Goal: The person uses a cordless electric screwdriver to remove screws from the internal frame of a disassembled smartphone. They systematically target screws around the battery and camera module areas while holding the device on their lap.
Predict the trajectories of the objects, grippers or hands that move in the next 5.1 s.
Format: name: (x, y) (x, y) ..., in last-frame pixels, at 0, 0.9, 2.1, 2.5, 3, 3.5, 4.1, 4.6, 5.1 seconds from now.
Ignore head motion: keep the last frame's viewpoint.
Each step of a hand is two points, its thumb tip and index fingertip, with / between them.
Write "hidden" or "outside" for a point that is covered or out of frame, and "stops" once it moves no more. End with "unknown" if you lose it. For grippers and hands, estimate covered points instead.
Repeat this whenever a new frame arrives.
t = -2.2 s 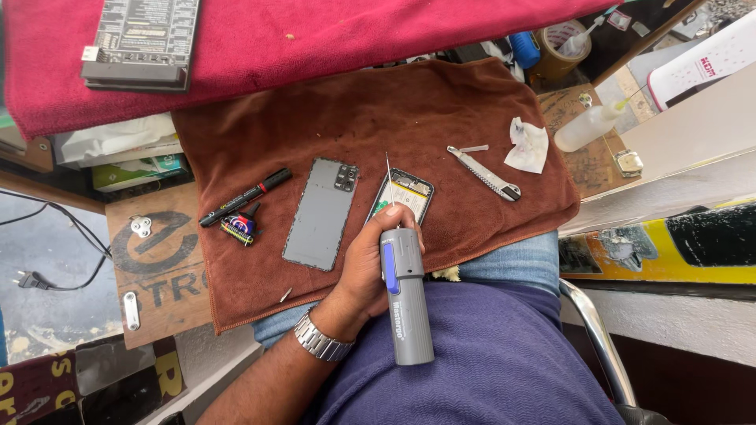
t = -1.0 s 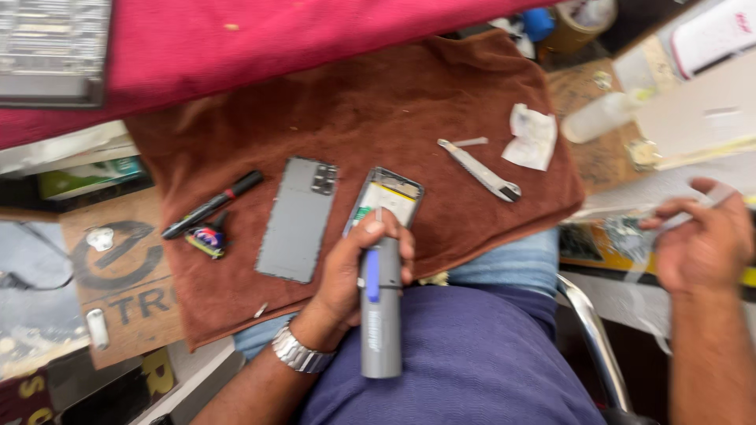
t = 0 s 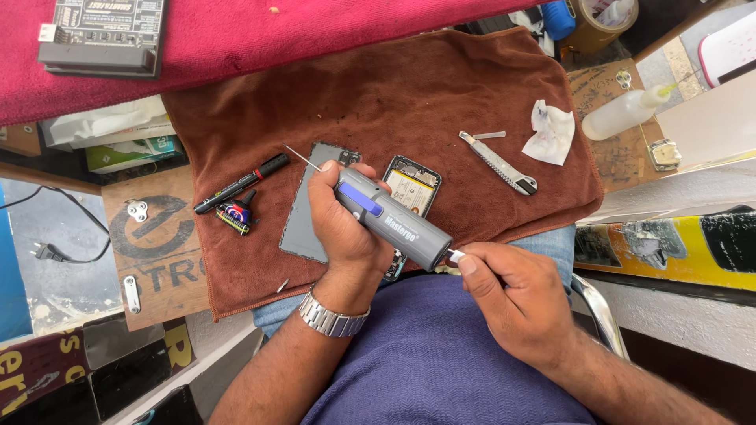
gray electric screwdriver: (390, 217) (399, 233) (507, 242) (530, 256) (536, 299) (534, 341) (523, 331) stops
opened smartphone with exposed battery: (408, 197) (408, 197) (408, 197) (404, 221) (371, 315) (352, 332) (353, 332) (352, 332) (342, 343)
white charging cable: (457, 256) (610, 329) (553, 306) (563, 325) hidden hidden hidden hidden hidden
left hand: (326, 163)/(354, 172) (333, 189)/(339, 185) (433, 183)/(415, 161) (421, 205)/(396, 150) (388, 240)/(419, 219) (327, 269)/(390, 249) (330, 280)/(425, 247) (328, 281)/(420, 250) (363, 238)/(411, 246)
right hand: (465, 260)/(458, 266) (457, 265)/(451, 287) (525, 220)/(478, 219) (544, 253)/(510, 225) (538, 325)/(515, 273) (535, 369)/(521, 303) (530, 359)/(517, 295) stops

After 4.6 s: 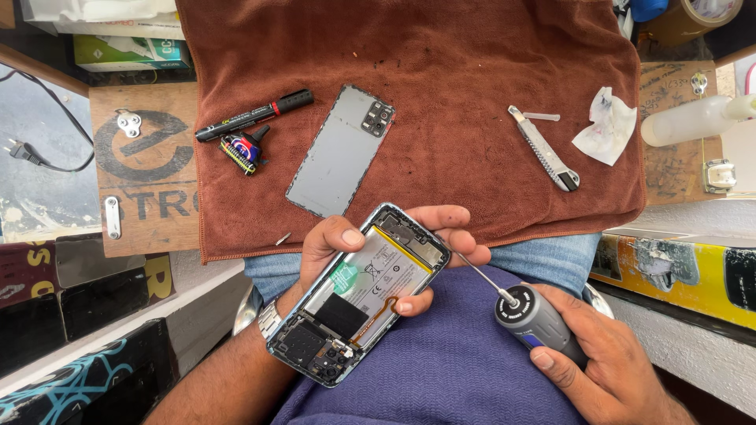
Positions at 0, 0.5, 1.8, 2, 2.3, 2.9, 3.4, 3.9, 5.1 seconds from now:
opened smartphone with exposed battery: (359, 294) (345, 302) (364, 308) (363, 308) (366, 314) (362, 311) stops
left hand: (354, 238)/(459, 222) (393, 195)/(445, 215) (367, 214)/(451, 215) (367, 214)/(450, 215) (375, 227)/(454, 212) (376, 216)/(477, 191) (374, 217)/(488, 194) (369, 219)/(486, 195) (378, 219)/(492, 191)

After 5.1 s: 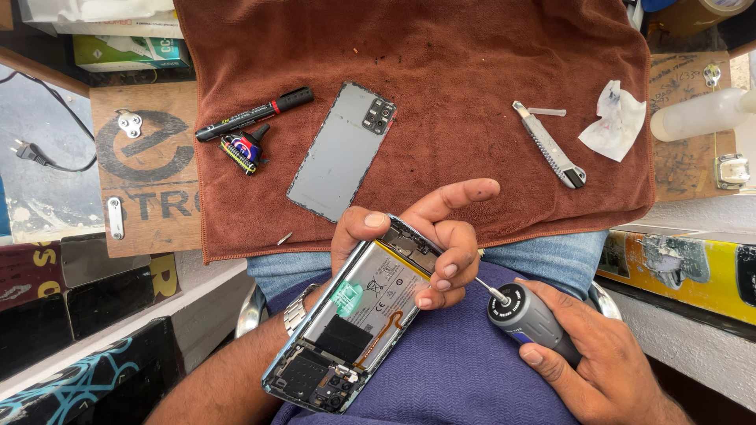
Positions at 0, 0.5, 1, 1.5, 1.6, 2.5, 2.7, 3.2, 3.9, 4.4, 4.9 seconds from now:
left hand: (374, 218)/(491, 189) (379, 218)/(499, 193) (377, 222)/(499, 196) (381, 221)/(501, 208) (382, 222)/(501, 211) (377, 217)/(488, 202) (376, 218)/(488, 203) (376, 216)/(487, 201) (383, 225)/(495, 211) (385, 224)/(494, 214) (391, 224)/(496, 217)

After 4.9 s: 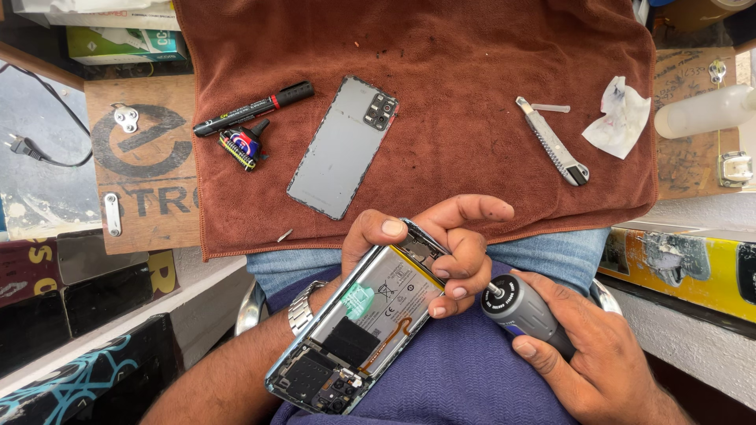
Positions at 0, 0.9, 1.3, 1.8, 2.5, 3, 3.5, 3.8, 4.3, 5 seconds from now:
opened smartphone with exposed battery: (359, 316) (361, 316) (362, 316) (364, 317) (364, 324) (358, 297) (362, 310) (368, 317) (358, 305) (358, 305)
left hand: (393, 224)/(500, 218) (395, 222)/(489, 225) (397, 217)/(486, 225) (397, 207)/(489, 226) (401, 192)/(480, 217) (391, 183)/(417, 214) (408, 195)/(423, 232) (424, 209)/(438, 244) (405, 190)/(422, 233) (405, 194)/(425, 233)

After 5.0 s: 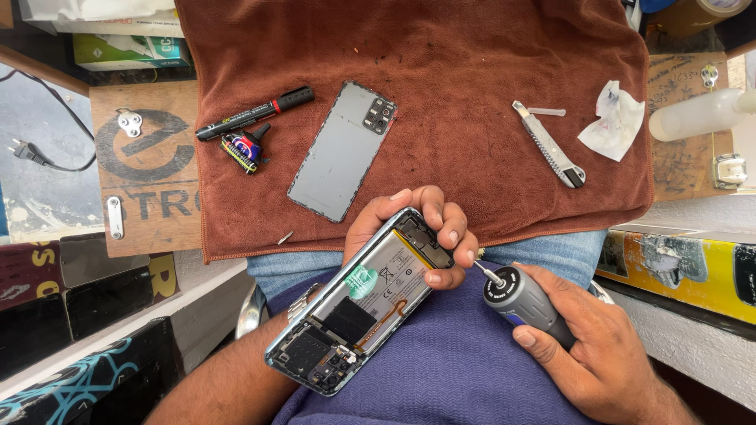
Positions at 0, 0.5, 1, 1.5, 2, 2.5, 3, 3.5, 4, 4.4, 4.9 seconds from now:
gray electric screwdriver: (528, 305) (526, 303) (527, 303) (542, 301) (539, 302) (537, 304) (545, 316) (549, 319) (555, 322) (572, 324) (531, 308)
opened smartphone with exposed battery: (358, 301) (361, 308) (359, 307) (362, 300) (368, 313) (371, 314) (382, 327) (401, 331) (408, 336) (373, 314) (361, 297)
left hand: (403, 192)/(423, 230) (414, 193)/(427, 244) (416, 196)/(431, 252) (391, 185)/(468, 195) (444, 213)/(461, 215) (437, 211)/(452, 213) (444, 216)/(449, 217) (447, 221)/(452, 224) (444, 223)/(450, 224) (381, 189)/(404, 196) (378, 184)/(438, 206)
right hand: (518, 331)/(520, 266) (517, 328)/(520, 265) (516, 330)/(519, 266) (532, 326)/(531, 265) (516, 336)/(527, 268) (514, 338)/(523, 269) (526, 351)/(531, 283) (535, 361)/(522, 301) (551, 359)/(523, 303) (578, 341)/(547, 308) (528, 338)/(533, 264)

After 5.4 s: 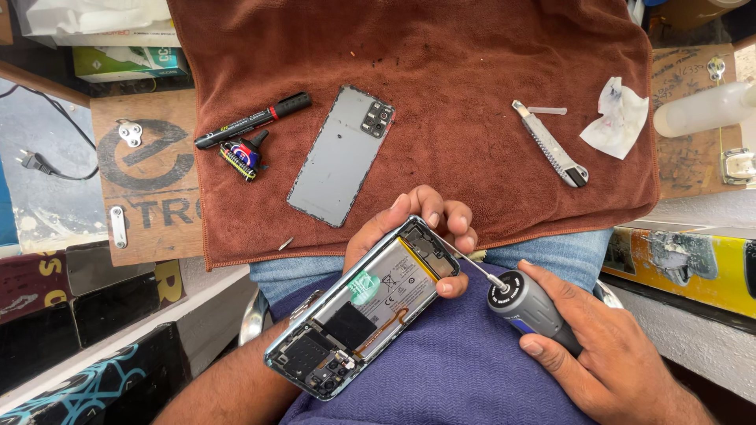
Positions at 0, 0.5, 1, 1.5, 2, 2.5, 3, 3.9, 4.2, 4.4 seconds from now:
gray electric screwdriver: (532, 309) (531, 310) (533, 310) (543, 312) (579, 285) (575, 280) (576, 271) (575, 252) (566, 256) (561, 257)
opened smartphone with exposed battery: (361, 307) (361, 314) (356, 314) (357, 314) (348, 314) (347, 308) (347, 302) stops
left hand: (397, 197)/(423, 231) (408, 200)/(429, 237) (408, 200)/(429, 239) (413, 204)/(434, 245) (435, 221)/(463, 264) (442, 223)/(467, 279) (439, 219)/(460, 268) (445, 224)/(508, 248) (446, 229)/(485, 265) (444, 231)/(461, 274)
right hand: (527, 340)/(530, 267) (524, 338)/(525, 265) (527, 339)/(526, 262) (533, 338)/(533, 263) (572, 316)/(557, 234) (573, 314)/(553, 232) (565, 303)/(555, 224) (563, 288)/(547, 208) (565, 291)/(538, 214) (554, 293)/(531, 212)

